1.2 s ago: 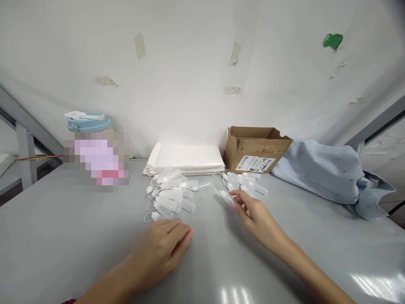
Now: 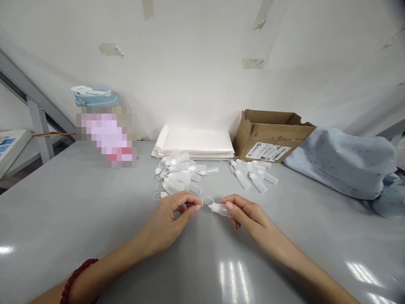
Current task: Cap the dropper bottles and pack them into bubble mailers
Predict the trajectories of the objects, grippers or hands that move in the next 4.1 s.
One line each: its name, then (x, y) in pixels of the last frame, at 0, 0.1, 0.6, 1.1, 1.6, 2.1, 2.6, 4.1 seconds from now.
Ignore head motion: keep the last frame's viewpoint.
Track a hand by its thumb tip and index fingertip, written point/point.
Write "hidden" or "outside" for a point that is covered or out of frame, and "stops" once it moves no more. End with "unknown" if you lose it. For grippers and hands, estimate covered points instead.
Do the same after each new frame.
clear dropper bottle with white cap: (220, 209) (220, 209) (219, 211) (217, 212) (212, 212) (214, 211) (209, 180) (209, 180)
clear dropper bottle with white cap: (242, 179) (242, 179) (242, 179) (242, 179) (242, 179) (242, 179) (243, 176) (222, 204)
left hand: (198, 204)/(202, 210) (199, 204)/(201, 210) (198, 206)/(201, 212) (199, 209)/(203, 217) (198, 212)/(202, 222) (196, 209)/(200, 218) (182, 187)/(185, 183) (196, 201)/(197, 212)
right hand: (225, 202)/(217, 210) (225, 202)/(217, 212) (224, 205)/(217, 214) (220, 208)/(214, 218) (217, 206)/(210, 217) (226, 202)/(221, 192) (247, 187)/(235, 182) (228, 213)/(217, 202)

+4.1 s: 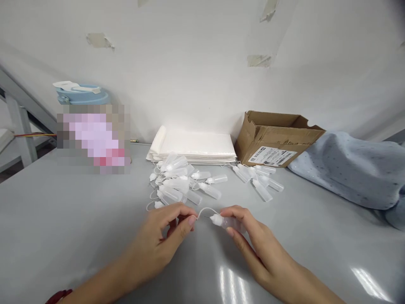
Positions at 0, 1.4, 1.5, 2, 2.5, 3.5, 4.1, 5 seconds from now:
clear dropper bottle with white cap: (225, 222) (217, 229) (216, 229) (217, 230) (217, 234) (217, 238) (217, 237) (206, 193)
left hand: (194, 216)/(196, 228) (198, 223)/(201, 239) (198, 224)/(200, 241) (194, 225)/(202, 226) (194, 232)/(203, 234) (196, 237)/(207, 244) (195, 235)/(209, 242) (182, 208)/(188, 187)
right hand: (232, 230)/(219, 217) (236, 244)/(213, 235) (236, 243)/(213, 234) (235, 240)/(216, 235) (235, 244)/(216, 241) (240, 246)/(222, 259) (242, 244)/(224, 259) (233, 197)/(235, 183)

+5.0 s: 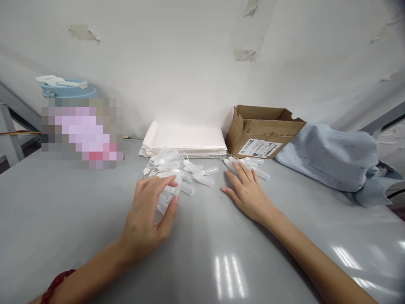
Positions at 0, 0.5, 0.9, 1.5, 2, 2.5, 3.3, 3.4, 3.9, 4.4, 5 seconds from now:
clear dropper bottle with white cap: (197, 182) (193, 167) (193, 167) (193, 167) (193, 167) (193, 167) (193, 167) (193, 167) (193, 167) (193, 167) hidden
clear dropper bottle with white cap: (231, 166) (233, 170) (224, 190) (211, 204) (211, 205) (209, 207) (208, 212) (208, 213) (204, 205) hidden hidden
clear dropper bottle with white cap: (247, 178) (247, 178) (247, 178) (247, 178) (247, 178) (247, 178) (247, 178) (247, 178) (247, 178) (249, 179) (234, 176)
left hand: (175, 196)/(178, 176) (182, 205)/(193, 201) (183, 207)/(192, 192) (183, 209)/(192, 209) (185, 209)/(193, 211) (186, 211)/(194, 214) (188, 218)/(197, 219) (188, 218)/(197, 220) (181, 208)/(189, 209) (178, 206)/(189, 202) (180, 208)/(189, 208)
right hand: (224, 187)/(226, 175) (238, 175)/(231, 178) (230, 195)/(224, 187) (223, 213)/(212, 203) (222, 215)/(212, 204) (224, 216)/(210, 206) (223, 220)/(208, 209) (223, 221)/(207, 209) (221, 209)/(213, 190) (244, 181)/(244, 175) (246, 181)/(240, 176)

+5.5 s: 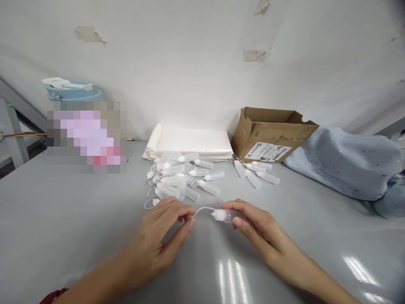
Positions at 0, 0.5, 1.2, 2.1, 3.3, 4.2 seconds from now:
clear dropper bottle with white cap: (228, 216) (219, 222) (216, 225) (214, 228) (196, 164) hidden
clear dropper bottle with white cap: (253, 179) (253, 179) (253, 179) (253, 179) (253, 179) (266, 178)
left hand: (188, 220)/(195, 218) (191, 223)/(203, 224) (190, 225)/(202, 227) (189, 229)/(201, 233) (179, 203)/(181, 185) (188, 222)/(196, 225)
right hand: (235, 220)/(221, 210) (232, 230)/(215, 216) (231, 233)/(212, 219) (235, 235)/(211, 219) (246, 194)/(244, 178) (261, 180)/(258, 175)

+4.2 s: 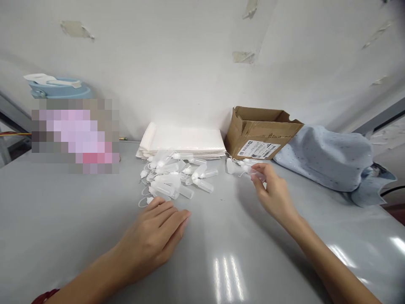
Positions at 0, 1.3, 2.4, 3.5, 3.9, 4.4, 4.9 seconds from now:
clear dropper bottle with white cap: (256, 173) (209, 216) (207, 218) (205, 224) (206, 212) (184, 171) (184, 171)
left hand: (182, 218)/(191, 220) (183, 219)/(193, 224) (186, 224)/(197, 222) (186, 228)/(196, 230) (185, 215)/(191, 220) (173, 190)/(175, 176) (177, 210)/(186, 206)
right hand: (252, 176)/(250, 171) (225, 228)/(209, 212) (231, 230)/(208, 212) (230, 232)/(205, 220) (222, 223)/(210, 204) (230, 204)/(228, 181) (264, 176)/(253, 166)

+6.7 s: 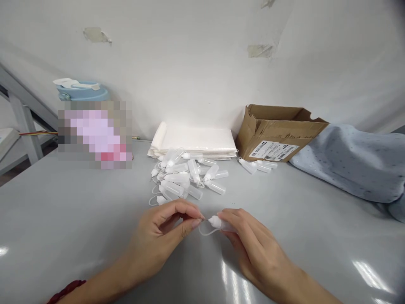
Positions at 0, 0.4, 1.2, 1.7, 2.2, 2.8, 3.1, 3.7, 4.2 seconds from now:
clear dropper bottle with white cap: (220, 222) (218, 224) (217, 225) (214, 229) (220, 215) (215, 226) (212, 226) hidden hidden
left hand: (196, 217)/(201, 221) (196, 218)/(199, 225) (198, 223)/(205, 227) (199, 228)/(210, 235) (196, 220)/(206, 216) (195, 226)/(206, 231) (195, 227)/(205, 233) (191, 205)/(201, 205) (191, 210)/(199, 213)
right hand: (232, 228)/(218, 218) (234, 231)/(218, 220) (236, 231)/(220, 219) (238, 235)/(217, 225) (234, 223)/(221, 211) (231, 232)/(215, 222) (227, 231)/(212, 221) (243, 183)/(242, 173) (255, 177)/(249, 179)

